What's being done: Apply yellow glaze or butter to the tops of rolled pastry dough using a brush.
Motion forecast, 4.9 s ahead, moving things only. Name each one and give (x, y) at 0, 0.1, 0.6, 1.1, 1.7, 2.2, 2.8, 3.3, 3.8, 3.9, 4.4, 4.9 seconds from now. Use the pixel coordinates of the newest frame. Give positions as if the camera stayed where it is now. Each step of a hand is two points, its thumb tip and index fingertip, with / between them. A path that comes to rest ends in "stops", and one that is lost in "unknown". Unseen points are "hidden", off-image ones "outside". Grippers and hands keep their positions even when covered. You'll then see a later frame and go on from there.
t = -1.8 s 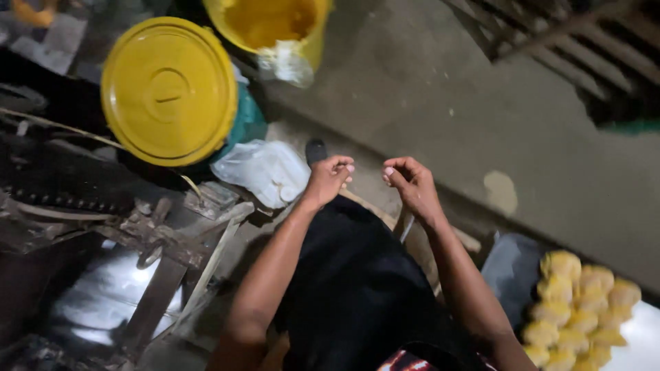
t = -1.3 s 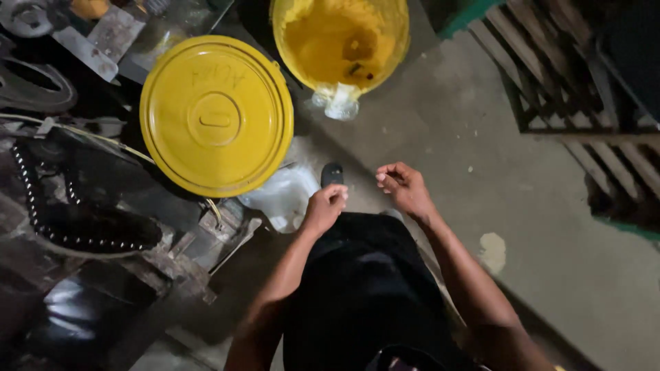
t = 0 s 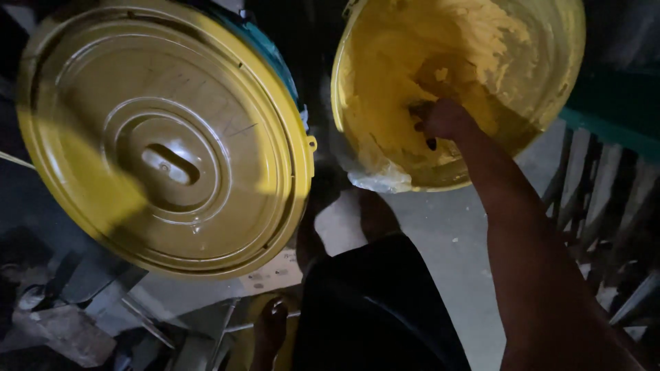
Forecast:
yellow-handled pastry brush: (426, 124) (419, 123) (406, 79) (401, 84) (406, 106) (396, 111) (412, 116) (407, 116) (441, 118) (466, 115) (615, 347) outside
left hand: (284, 306)/(281, 298) (286, 297)/(285, 290) (298, 284)/(295, 278) (298, 289)/(295, 283) (298, 296)/(295, 291) (294, 295)/(293, 291) (292, 299)/(291, 294) (293, 296)/(292, 291) (290, 293)/(290, 283) (286, 292)/(287, 284) (309, 328)/(308, 315) outside
right hand: (424, 141)/(417, 127) (414, 131)/(413, 124) (399, 78)/(408, 69) (388, 82)/(401, 74) (398, 112)/(405, 102) (388, 114)/(396, 110) (402, 112)/(413, 114) (398, 110)/(400, 106) (433, 105)/(438, 107) (462, 97)/(463, 103) (603, 308)/(584, 306) outside

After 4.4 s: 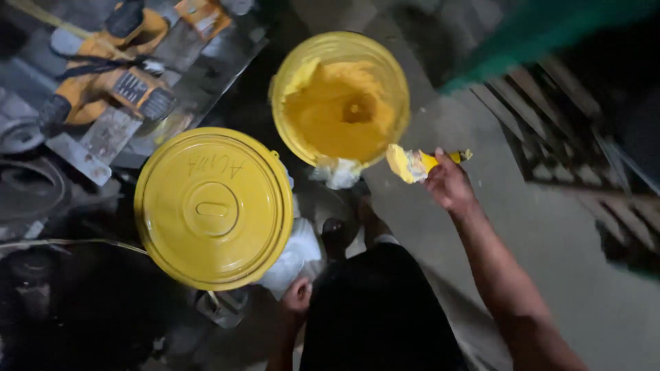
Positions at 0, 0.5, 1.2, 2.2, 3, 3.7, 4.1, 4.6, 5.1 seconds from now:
yellow-handled pastry brush: (426, 162) (503, 287) outside outside outside outside outside outside outside
left hand: (309, 285)/(307, 279) (365, 264)/(364, 254) outside/(448, 370) outside outside outside outside outside outside
right hand: (441, 152)/(432, 158) (528, 283)/(510, 279) outside outside outside outside outside outside outside

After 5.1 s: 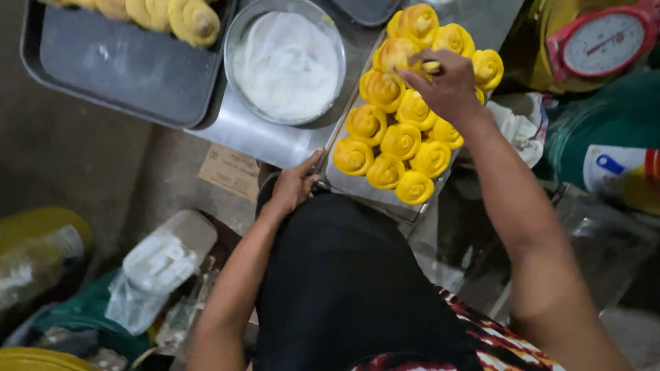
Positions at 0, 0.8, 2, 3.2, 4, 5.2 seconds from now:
yellow-handled pastry brush: (415, 64) (399, 84) (401, 71) (392, 100) (383, 123) (363, 149)
left hand: (316, 180)/(321, 150) (322, 175)/(314, 143) (321, 175)/(312, 144) (322, 173)/(312, 141) (321, 171)/(312, 139) (315, 170)/(305, 136)
right hand: (401, 75)/(415, 64) (387, 85)/(399, 77) (388, 74)/(401, 65) (379, 105)/(390, 99) (373, 133)/(382, 122) (354, 157)/(361, 147)

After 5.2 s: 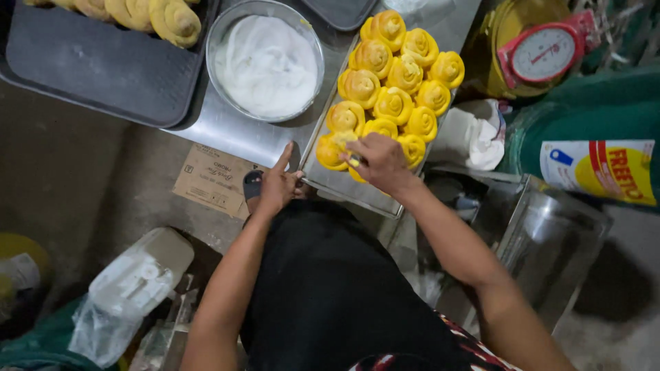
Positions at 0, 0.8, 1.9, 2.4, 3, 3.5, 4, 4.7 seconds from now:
yellow-handled pastry brush: (351, 150) (334, 160) (404, 126) (343, 163) (384, 144) (416, 98) (393, 105) (466, 27)
left hand: (301, 175)/(291, 142) (294, 173)/(282, 140) (275, 180)/(266, 150) (310, 162)/(303, 136) (310, 164)/(302, 136) stops
right hand: (343, 159)/(348, 149) (324, 165)/(331, 155) (396, 125)/(401, 123) (346, 172)/(344, 165) (377, 149)/(373, 146) (413, 92)/(415, 93) (393, 101)/(397, 101) (473, 10)/(473, 24)

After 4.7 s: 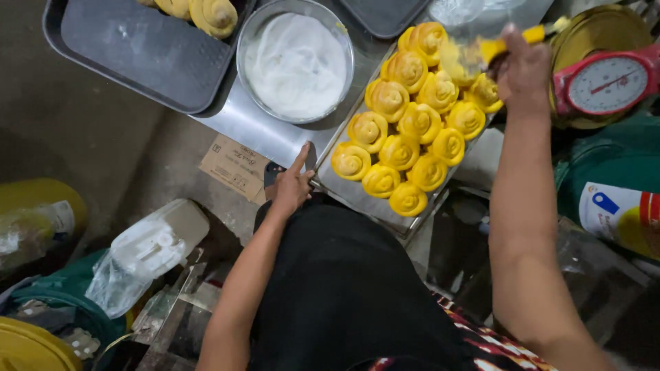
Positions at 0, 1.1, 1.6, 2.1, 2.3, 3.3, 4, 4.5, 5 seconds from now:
yellow-handled pastry brush: (490, 49) (457, 16) (466, 23) (443, 21) (435, 21) (446, 24) (388, 38) (400, 65) (433, 78)
left hand: (313, 174)/(307, 144) (317, 172)/(304, 149) (314, 175)/(317, 158) (312, 176)/(318, 159) (315, 175)/(320, 158) (314, 175)/(318, 159) (313, 173)/(317, 157) stops
right hand: (499, 33)/(498, 46) (454, 7)/(463, 7) (456, 14)/outside unknown

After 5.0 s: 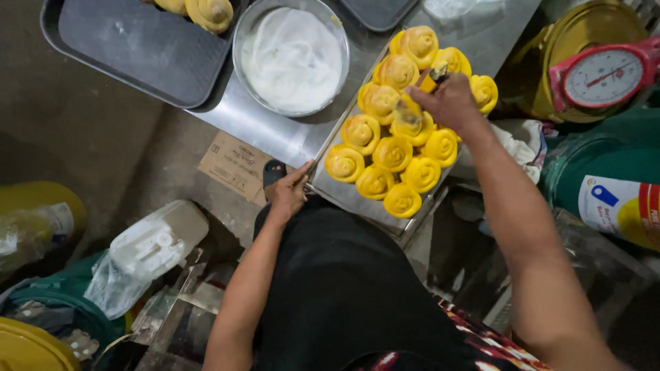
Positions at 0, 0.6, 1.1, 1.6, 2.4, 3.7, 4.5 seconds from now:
yellow-handled pastry brush: (421, 93) (412, 95) (391, 107) (442, 165) (443, 139) (351, 155) (367, 165)
right hand: (413, 84)/(425, 91) (401, 93)/(409, 95) (382, 105)/(395, 102) (431, 162)/(440, 157) (430, 134)/(436, 136) (337, 156)/(350, 151) (361, 163)/(371, 158)

